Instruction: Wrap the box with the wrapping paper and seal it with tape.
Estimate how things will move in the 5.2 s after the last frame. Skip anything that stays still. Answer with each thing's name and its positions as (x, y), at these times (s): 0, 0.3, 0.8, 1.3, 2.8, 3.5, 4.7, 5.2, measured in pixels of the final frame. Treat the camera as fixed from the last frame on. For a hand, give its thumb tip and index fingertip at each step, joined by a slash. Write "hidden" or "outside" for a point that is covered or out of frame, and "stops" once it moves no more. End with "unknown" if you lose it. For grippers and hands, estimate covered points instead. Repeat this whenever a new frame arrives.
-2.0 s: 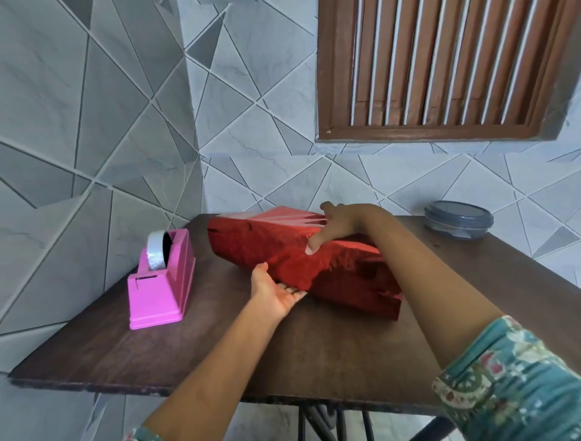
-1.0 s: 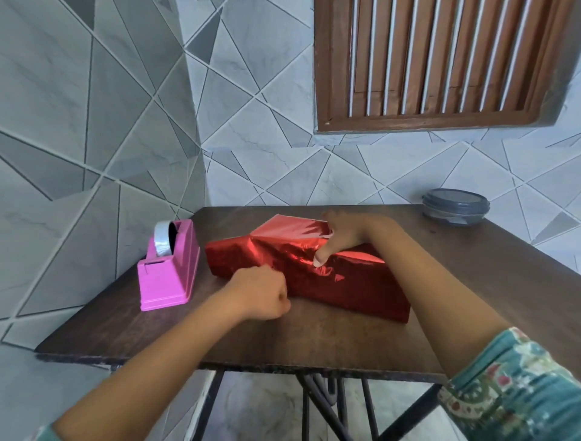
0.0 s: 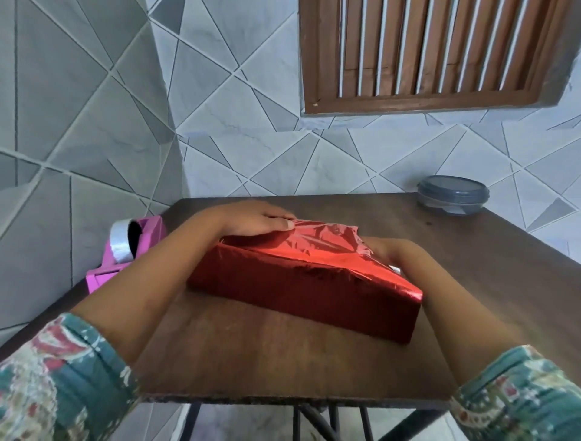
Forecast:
box in shiny red wrapping paper: (304, 277) (304, 275) (304, 281) (311, 277) (305, 275) (293, 280) (289, 273) (288, 261)
left hand: (293, 224)/(299, 218) (290, 224)/(296, 218) (296, 230)/(299, 223) (294, 227)/(298, 222) (258, 201)/(264, 200) (225, 213)/(226, 213) (277, 281)/(273, 222) (275, 269)/(274, 215)
right hand: (336, 244)/(334, 256) (349, 247)/(348, 256) (347, 248)/(350, 244) (338, 212)/(341, 213) (312, 239)/(314, 216) (299, 253)/(326, 244) (301, 263)/(307, 212) (296, 251)/(306, 212)

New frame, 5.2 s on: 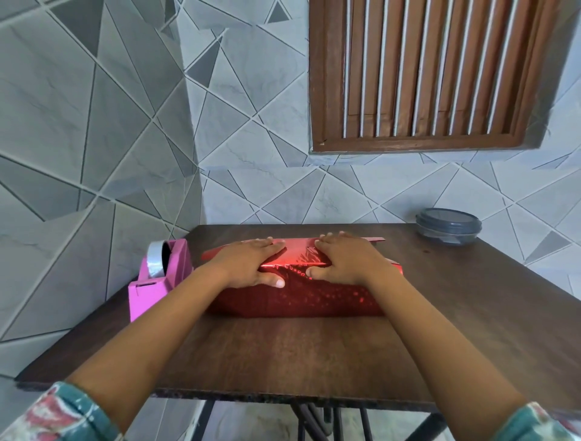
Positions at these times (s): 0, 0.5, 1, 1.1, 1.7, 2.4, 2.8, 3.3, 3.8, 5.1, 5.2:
left hand: (288, 284)/(286, 240) (288, 282)/(285, 240) (285, 283)/(286, 240) (285, 283)/(286, 239) (274, 278)/(282, 236) (272, 279)/(279, 237) (139, 243)/(137, 249) (150, 269)/(141, 283) (153, 269)/(147, 274) (145, 295)/(141, 301) (144, 296)/(140, 301)
right hand: (305, 271)/(313, 238) (306, 266)/(315, 237) (288, 276)/(300, 236) (290, 277)/(300, 235) (292, 275)/(296, 237) (290, 277)/(293, 234) stops

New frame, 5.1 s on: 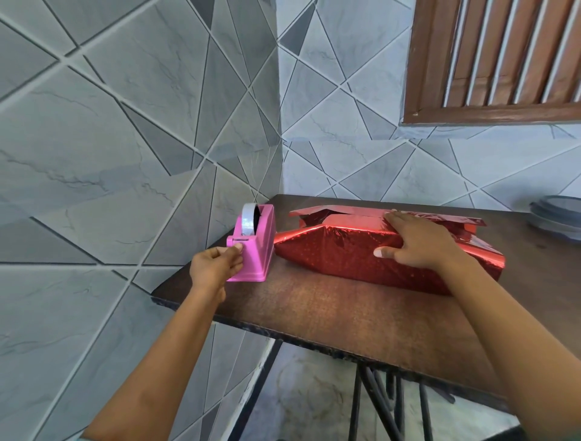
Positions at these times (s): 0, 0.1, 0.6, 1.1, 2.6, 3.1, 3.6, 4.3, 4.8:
left hand: (241, 247)/(238, 251) (240, 247)/(237, 251) (242, 247)/(240, 251) (232, 249)/(232, 254) (369, 218)/(379, 222) unknown
right hand: (372, 248)/(382, 206) (373, 247)/(383, 205) (373, 247)/(383, 206) (372, 247)/(383, 207) (372, 248)/(385, 211) (373, 249)/(386, 216) (375, 249)/(390, 219) (373, 248)/(388, 214) (373, 248)/(387, 213)

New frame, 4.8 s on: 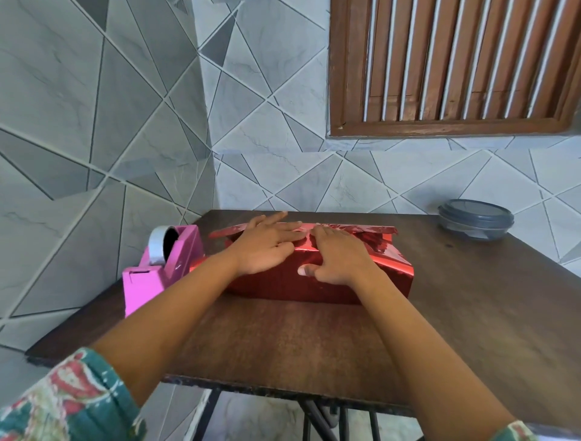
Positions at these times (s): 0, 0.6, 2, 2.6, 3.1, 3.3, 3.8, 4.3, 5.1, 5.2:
box in shiny red wrapping paper: (304, 264) (305, 263) (303, 263) (304, 263) (304, 261) (304, 261) (309, 261) (311, 263) (315, 265) (317, 265)
left hand: (291, 245)/(309, 234) (285, 214)/(307, 214) (280, 231)/(290, 233) (274, 238)/(282, 225) (261, 265)/(264, 223) (260, 261)/(264, 222) (210, 232)/(209, 219) (241, 234)/(249, 232) (151, 255)/(140, 272) (155, 259)/(141, 274)
right hand: (297, 265)/(310, 227) (296, 264)/(312, 229) (298, 264)/(312, 224) (298, 266)/(288, 226) (275, 264)/(292, 212) (269, 258)/(279, 219) (262, 261)/(279, 212) (261, 261)/(277, 215) stops

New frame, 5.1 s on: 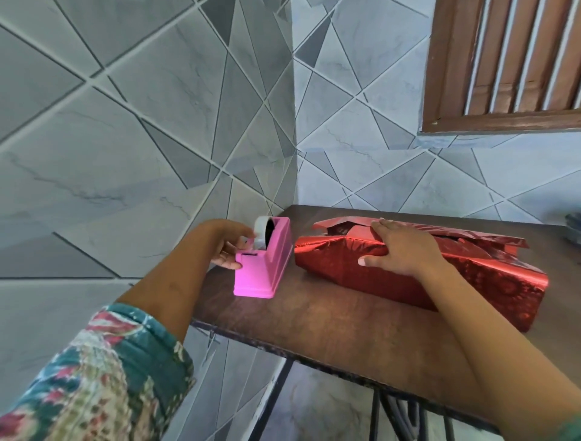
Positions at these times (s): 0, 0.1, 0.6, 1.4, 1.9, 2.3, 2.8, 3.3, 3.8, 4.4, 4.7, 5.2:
left hand: (257, 241)/(248, 255) (260, 245)/(248, 257) (259, 233)/(256, 241) (253, 258)/(250, 262) (231, 270)/(231, 275) (288, 221)/(291, 225) (364, 211)/(369, 190) (368, 223)/(376, 203) (372, 221)/(376, 202) (371, 223)/(350, 217) (333, 203)/(329, 201) (332, 209)/(333, 217)

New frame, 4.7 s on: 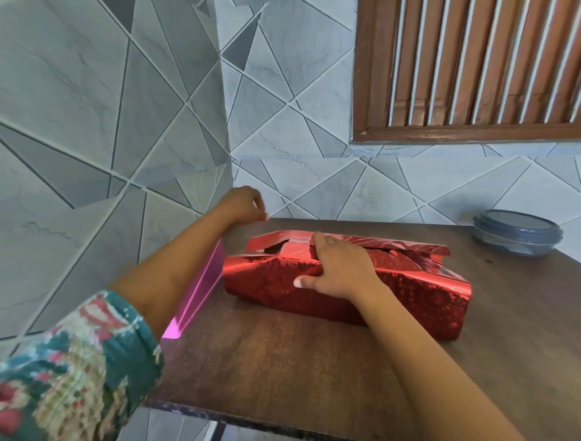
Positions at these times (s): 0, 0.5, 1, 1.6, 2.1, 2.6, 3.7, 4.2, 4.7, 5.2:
left hand: (267, 217)/(263, 215) (261, 227)/(267, 233) (283, 226)/(284, 233) (270, 225)/(281, 226) (157, 224)/(160, 243) (147, 276)/(143, 284) (161, 257)/(155, 264) (150, 291)/(149, 294) (133, 283)/(129, 291) (375, 241)/(369, 213)
right hand: (291, 276)/(310, 238) (291, 277)/(311, 237) (293, 279)/(315, 214) (293, 277)/(318, 225) (293, 275)/(305, 227) (292, 277)/(303, 228) (355, 290)/(379, 239) (353, 291)/(378, 239) (353, 292)/(381, 237) (385, 286)/(403, 234)

